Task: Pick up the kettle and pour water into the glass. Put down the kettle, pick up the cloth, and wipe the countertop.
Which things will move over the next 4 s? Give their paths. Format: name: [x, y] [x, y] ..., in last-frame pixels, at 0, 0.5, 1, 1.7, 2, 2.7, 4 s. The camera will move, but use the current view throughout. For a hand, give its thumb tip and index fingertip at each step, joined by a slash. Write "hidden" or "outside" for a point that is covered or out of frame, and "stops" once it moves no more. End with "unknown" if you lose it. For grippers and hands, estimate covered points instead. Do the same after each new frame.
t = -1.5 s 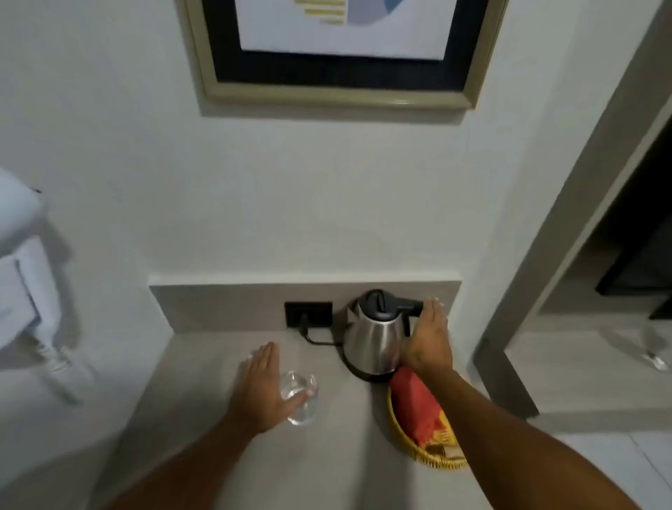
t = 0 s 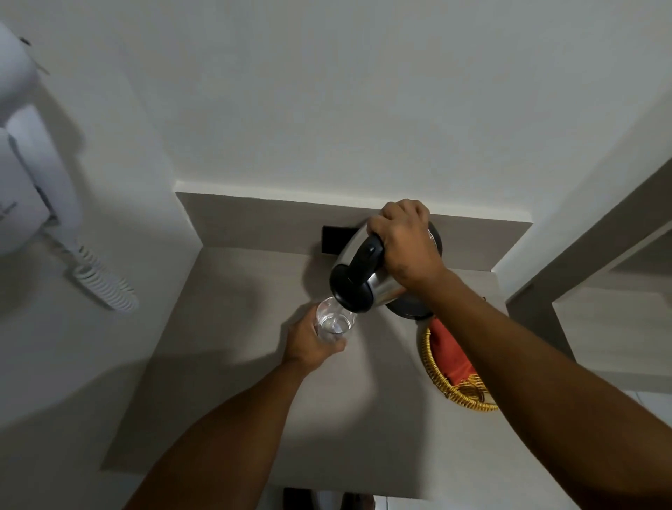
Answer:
stainless steel electric kettle: [378, 265] [383, 259] [381, 252] [382, 259] [395, 275] [421, 271] [425, 269]
red cloth: [449, 353] [449, 353] [449, 353] [449, 353] [449, 353] [449, 353] [385, 360]
right hand: [376, 235]/[374, 235] [374, 233]/[370, 232] [372, 222]/[369, 223] [375, 224]/[372, 224] [433, 243]/[427, 239] [470, 260]/[474, 246] [362, 383]/[359, 355]

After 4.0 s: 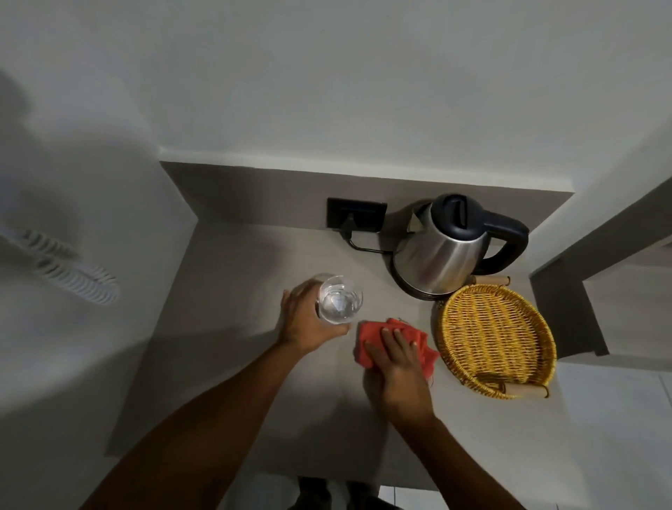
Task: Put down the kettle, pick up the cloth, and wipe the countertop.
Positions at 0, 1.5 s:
red cloth: [396, 346] [394, 317]
right hand: [370, 371]/[368, 342] [371, 332]/[367, 310]

